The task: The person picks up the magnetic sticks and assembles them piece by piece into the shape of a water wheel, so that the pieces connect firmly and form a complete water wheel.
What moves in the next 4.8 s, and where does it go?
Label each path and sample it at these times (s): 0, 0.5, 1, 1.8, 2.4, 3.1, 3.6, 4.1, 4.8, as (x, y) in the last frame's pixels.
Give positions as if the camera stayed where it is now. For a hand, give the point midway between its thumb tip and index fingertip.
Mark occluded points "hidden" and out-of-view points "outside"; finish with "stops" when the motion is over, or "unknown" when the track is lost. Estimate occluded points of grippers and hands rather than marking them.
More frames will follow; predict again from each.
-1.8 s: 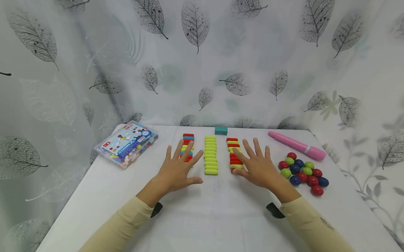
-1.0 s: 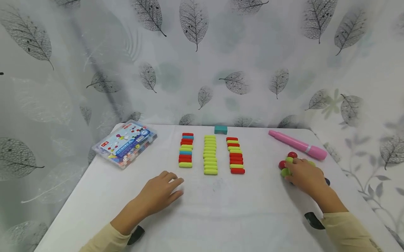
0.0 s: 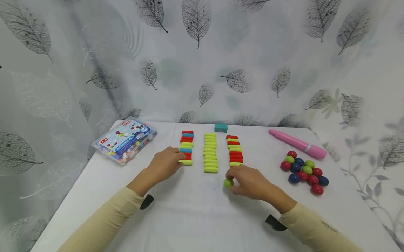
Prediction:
green magnetic ball: (229, 183) (218, 190) (218, 190) (218, 190) stops
yellow-green magnetic stick: (186, 162) (187, 163) (188, 165) (208, 191) stops
red magnetic stick: (237, 170) (237, 170) (237, 170) (237, 170) (237, 170) (236, 169) (236, 171) (228, 189) (229, 195)
left hand: (185, 165) (187, 166) (187, 168) (205, 192) stops
right hand: (231, 186) (219, 193) (220, 193) (220, 192) (224, 183) (240, 173) (239, 175) (232, 193) (240, 168)

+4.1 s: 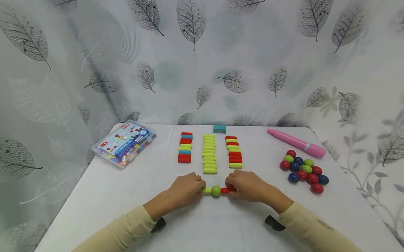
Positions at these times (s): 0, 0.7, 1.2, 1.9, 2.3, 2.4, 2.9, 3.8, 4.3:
red magnetic stick: (227, 190) (228, 195) (228, 196) (228, 198) (226, 203) (225, 204) (223, 207) (223, 207) (226, 202)
yellow-green magnetic stick: (235, 165) (234, 165) (235, 167) (223, 188) (226, 191) (226, 192) (226, 195) (226, 196) (226, 192)
red magnetic stick: (235, 161) (235, 161) (235, 161) (235, 161) (235, 161) (234, 162) (235, 164) (217, 188) (217, 184)
right hand: (231, 194) (238, 169) (238, 171) (227, 190) (238, 167) (239, 165) (239, 169) (221, 188) (222, 182)

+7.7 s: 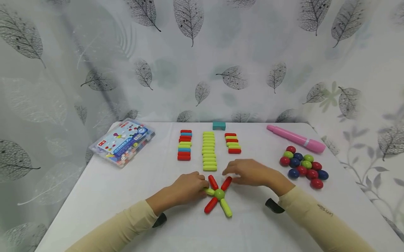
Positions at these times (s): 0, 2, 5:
dark blue magnetic ball: (294, 162) hidden (233, 176)

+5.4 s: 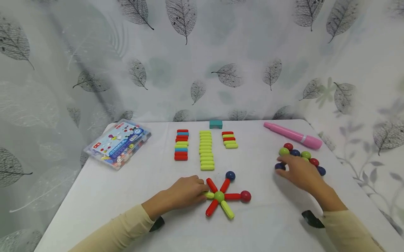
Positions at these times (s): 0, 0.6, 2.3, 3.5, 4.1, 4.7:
yellow-green magnetic stick: (227, 209) (227, 209) (208, 202) stops
red magnetic stick: (211, 185) (211, 185) (227, 185) stops
yellow-green magnetic stick: (210, 195) (211, 196) (217, 181) stops
red magnetic stick: (212, 208) (212, 208) (208, 188) stops
red magnetic stick: (225, 185) (225, 185) (231, 199) stops
red magnetic stick: (232, 197) (232, 197) (222, 208) stops
red magnetic ball: (246, 197) (246, 197) (226, 223) stops
dark blue magnetic ball: (230, 176) (230, 176) (244, 203) stops
dark blue magnetic ball: (280, 167) (237, 224) (198, 211) stops
green magnetic ball: (284, 152) (284, 152) hidden (236, 177) stops
left hand: (207, 199) (208, 200) (208, 193) (203, 211) stops
right hand: (277, 168) (237, 231) unknown

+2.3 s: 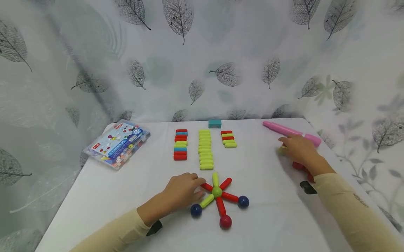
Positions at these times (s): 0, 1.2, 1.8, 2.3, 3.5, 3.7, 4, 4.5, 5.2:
red magnetic ball: (225, 222) (224, 222) (224, 222) (224, 222) (216, 222) (215, 223) (215, 223) (215, 223) (220, 226)
dark blue magnetic ball: (243, 202) (242, 203) (242, 203) (242, 203) (240, 211) stops
dark blue magnetic ball: (196, 210) (196, 207) (197, 208) (197, 209) (194, 201) (194, 201) (194, 201) (194, 203) (196, 206)
green magnetic ball: hidden (234, 176) (234, 177) (234, 177) (233, 184) stops
red magnetic ball: (286, 145) (286, 145) (285, 145) (285, 145) (221, 169) stops
dark blue magnetic ball: (292, 152) (292, 152) (292, 152) (292, 152) (292, 152) (292, 152) (291, 155) (278, 143) (195, 173)
left hand: (207, 192) (202, 210) (202, 211) (201, 211) (198, 205) (198, 204) (198, 205) (199, 206) (200, 209)

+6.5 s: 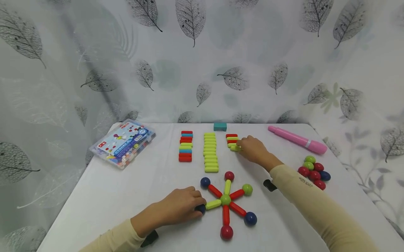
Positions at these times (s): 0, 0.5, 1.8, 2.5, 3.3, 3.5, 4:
yellow-green magnetic stick: (235, 148) (235, 161) (239, 184) stops
red magnetic stick: (185, 160) (185, 160) (187, 159) (189, 161) (217, 179) stops
left hand: (205, 212) (205, 212) (190, 165) (191, 165) (217, 181) (217, 181) (198, 162)
right hand: (240, 151) (241, 166) (245, 191) (244, 191) (240, 190) stops

